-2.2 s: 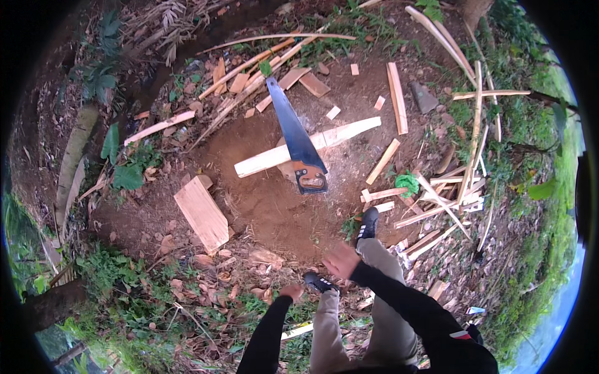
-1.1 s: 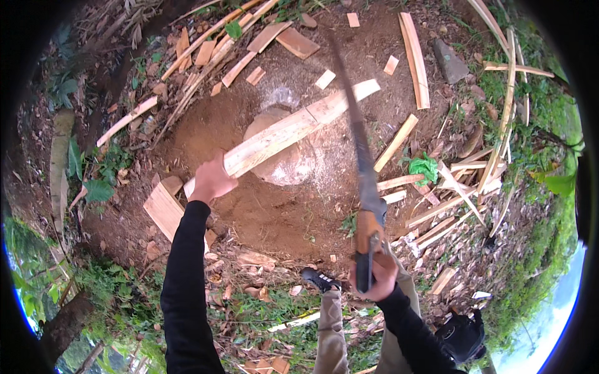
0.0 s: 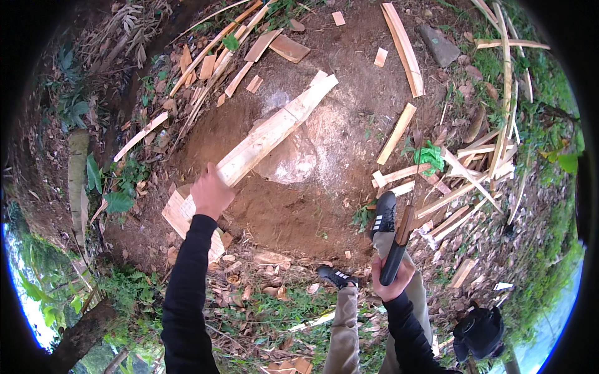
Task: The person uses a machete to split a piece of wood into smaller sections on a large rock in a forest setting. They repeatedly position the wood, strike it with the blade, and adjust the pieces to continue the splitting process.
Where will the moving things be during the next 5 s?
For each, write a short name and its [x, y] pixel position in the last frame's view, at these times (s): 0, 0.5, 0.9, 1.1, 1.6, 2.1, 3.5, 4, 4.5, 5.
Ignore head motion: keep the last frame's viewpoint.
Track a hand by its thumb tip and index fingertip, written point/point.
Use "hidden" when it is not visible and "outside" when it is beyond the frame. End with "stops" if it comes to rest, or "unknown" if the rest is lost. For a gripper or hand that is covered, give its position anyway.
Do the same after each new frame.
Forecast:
hand saw with orange and black handle: [413, 192] [425, 177] [416, 172] [410, 172] [388, 195] [340, 185] [266, 139] [278, 129] [281, 136] [280, 143]
long pale tapered wooden plank: [264, 140] [285, 160] [253, 130] [252, 133] [284, 136] [284, 132] [278, 129] stops
left hand: [224, 189]/[213, 172] [242, 225]/[259, 226] [217, 219]/[241, 212] [215, 216]/[237, 211] [229, 182]/[222, 168] [255, 158]/[245, 141] [273, 124]/[273, 130] [278, 121]/[276, 126] [275, 123]/[273, 127] [272, 120]/[271, 126]
right hand: [375, 261]/[385, 270] [381, 257]/[389, 266] [379, 267]/[390, 277] [380, 266]/[389, 274] [378, 272]/[383, 270] [368, 277]/[372, 270] [338, 251]/[351, 259] [325, 231]/[331, 228] [334, 240]/[343, 245] [333, 237]/[350, 242]

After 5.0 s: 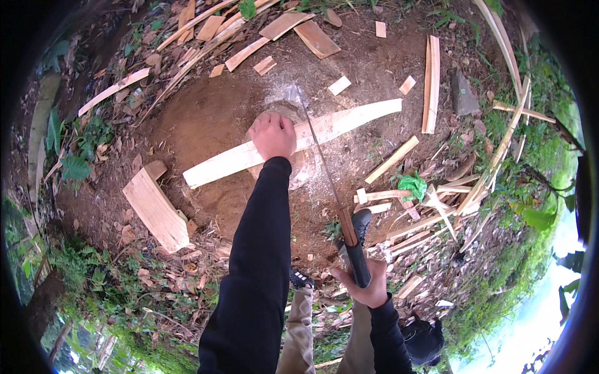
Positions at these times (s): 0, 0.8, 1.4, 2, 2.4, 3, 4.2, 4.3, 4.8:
hand saw with orange and black handle: [331, 182] [342, 198] [334, 179] [330, 169] [328, 161] [343, 200] [340, 200] [341, 194] [329, 192]
left hand: [283, 117]/[279, 123] [279, 118]/[277, 124] [280, 123]/[277, 126] [283, 120]/[279, 122] [285, 119]/[281, 124] [279, 127]/[276, 132] [279, 124]/[276, 126] [282, 122]/[279, 125] [258, 129]/[255, 132]
right hand: [337, 269]/[351, 274] [352, 277]/[351, 262] [349, 272]/[355, 272] [341, 257]/[348, 256] [340, 242]/[348, 243] [358, 295]/[366, 297] [351, 291]/[361, 296] [354, 290]/[363, 294] [344, 278]/[353, 284]

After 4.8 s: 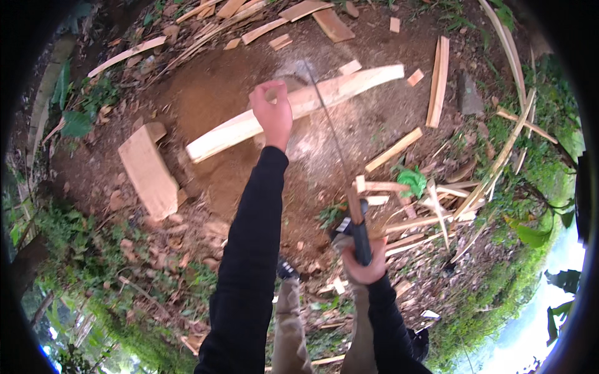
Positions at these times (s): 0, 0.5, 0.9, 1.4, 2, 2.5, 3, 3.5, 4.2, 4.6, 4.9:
hand saw with orange and black handle: [341, 157] [353, 160] [341, 148] [362, 147] [350, 173] [349, 158] [353, 164] [358, 131] [356, 131] [337, 139] [349, 141]
right hand: [345, 251]/[354, 259] [355, 228]/[362, 234] [342, 216]/[352, 216] [361, 216]/[370, 224] [351, 239]/[357, 240] [365, 237]/[373, 240] [359, 225]/[368, 228] [371, 200]/[379, 198] [371, 200]/[381, 199] [356, 200]/[365, 201] [354, 207]/[362, 207]

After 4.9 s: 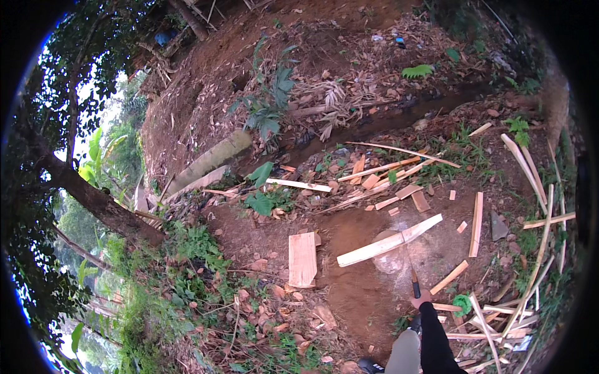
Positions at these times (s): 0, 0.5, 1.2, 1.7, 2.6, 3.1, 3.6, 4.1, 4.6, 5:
hand saw with orange and black handle: [410, 260] [406, 261] [411, 273] [408, 275] [411, 264] [412, 271] [410, 280] [412, 275] stops
long pale tapered wooden plank: [392, 241] [392, 241] [392, 241] [393, 242] [393, 241] [389, 242] [387, 246] [388, 246] [364, 253] [390, 244]
left hand: outside/[311, 367] [326, 359]/[341, 357] [384, 263]/[382, 259] [390, 240]/[390, 234] stops
right hand: [410, 299]/[415, 300] [407, 297]/[414, 298] [410, 308]/[416, 312] [409, 310]/[411, 310] [411, 301]/[415, 304] [409, 303]/[413, 307] [405, 311]/[408, 312] [409, 307]/[412, 309] stops

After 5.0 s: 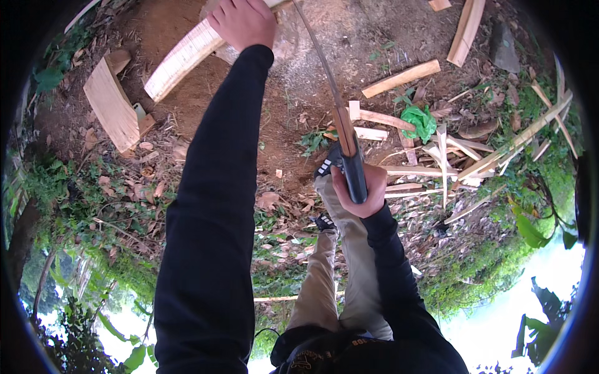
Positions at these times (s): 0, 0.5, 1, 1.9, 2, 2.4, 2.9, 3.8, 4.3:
hand saw with orange and black handle: [332, 84] [327, 82] [317, 79] [328, 72] [332, 68] [325, 63] [319, 50] [294, 15] [311, 35]
long pale tapered wooden plank: [253, 7] outside outside outside outside outside [260, 7] [261, 7] [265, 8]
right hand: [335, 172]/[345, 180] [330, 180]/[342, 191] [333, 183]/[340, 188] [341, 191]/[352, 199] [341, 187]/[350, 192] [349, 209]/[359, 210] [347, 218]/[360, 223] [309, 153]/[332, 160] [328, 204]/[350, 215]

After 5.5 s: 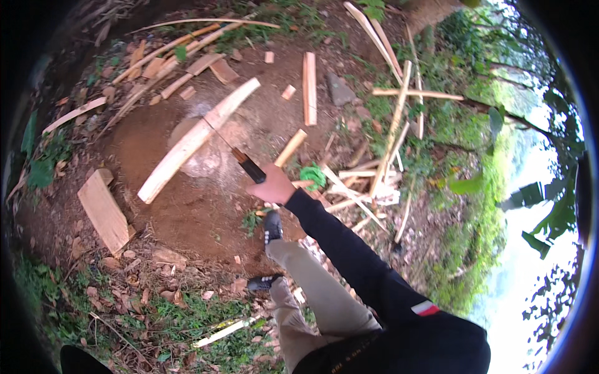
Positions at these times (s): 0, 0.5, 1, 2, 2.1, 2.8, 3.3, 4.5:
hand saw with orange and black handle: [229, 147] [236, 151] [242, 150] [236, 154] [235, 154] [227, 144] [232, 150] [216, 130]
long pale tapered wooden plank: [195, 137] [195, 137] [195, 137] [201, 144] [201, 145] [204, 144] stops
right hand: [250, 192]/[265, 191] [251, 194]/[265, 196] [254, 198]/[265, 198] [272, 211]/[282, 214] [273, 213]/[283, 215] [251, 191]/[257, 192] [258, 197]/[268, 197] [238, 177]/[248, 178]

